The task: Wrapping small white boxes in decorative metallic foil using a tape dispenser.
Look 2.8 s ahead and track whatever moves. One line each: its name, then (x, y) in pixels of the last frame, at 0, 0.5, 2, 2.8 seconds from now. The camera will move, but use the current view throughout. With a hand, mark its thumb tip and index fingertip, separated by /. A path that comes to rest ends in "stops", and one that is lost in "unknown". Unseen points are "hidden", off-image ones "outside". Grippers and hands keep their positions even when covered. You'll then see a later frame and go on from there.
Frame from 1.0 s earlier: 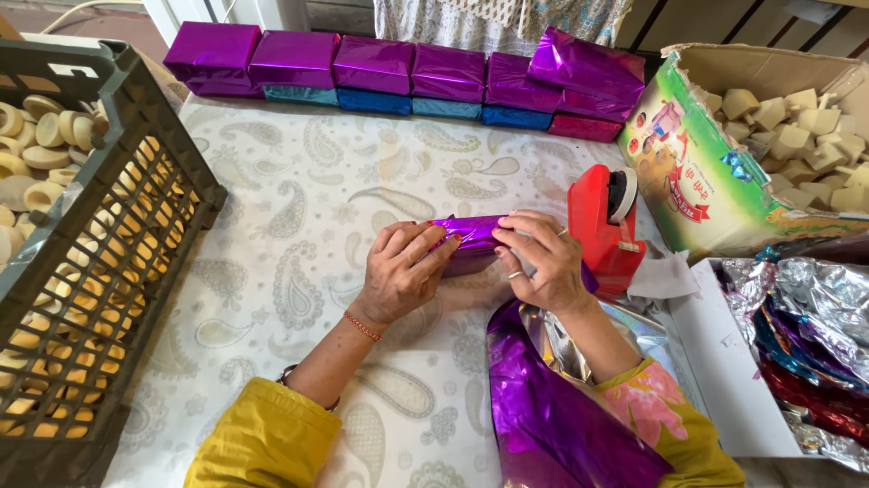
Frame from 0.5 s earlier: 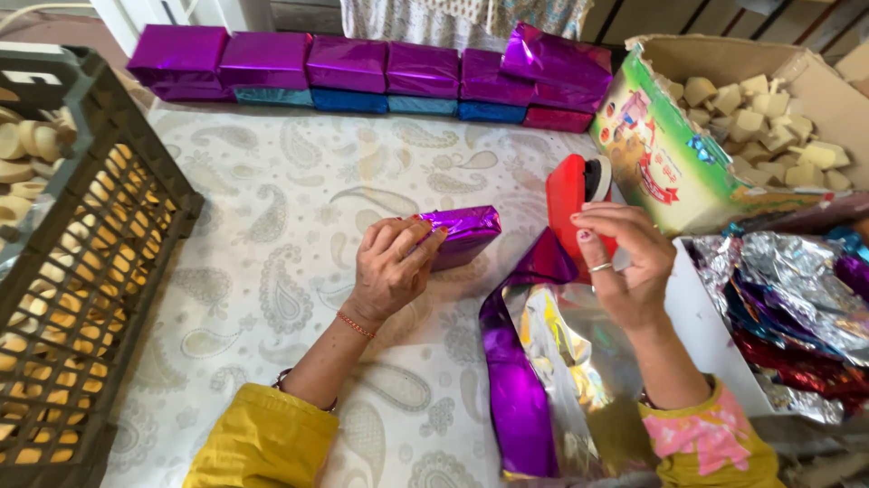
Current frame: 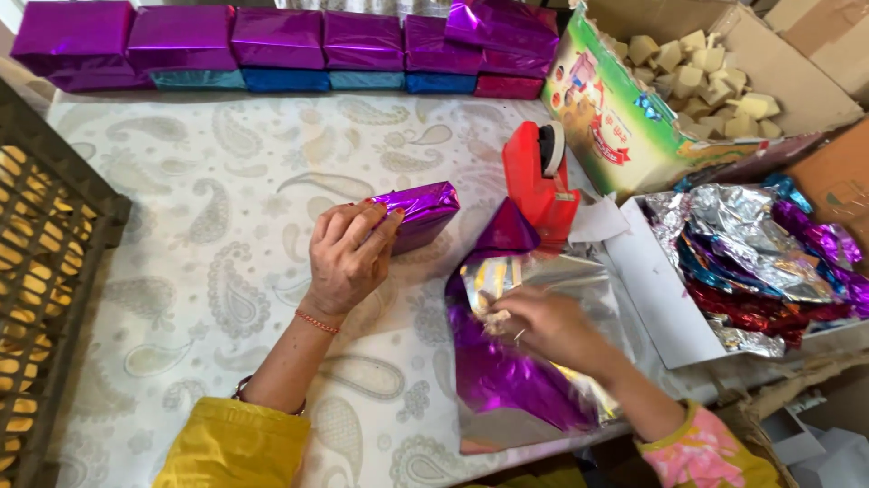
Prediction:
right hand: (506, 324)/(498, 305) (499, 274)/(497, 264) (569, 182)/(575, 185) (581, 174)/(580, 174)

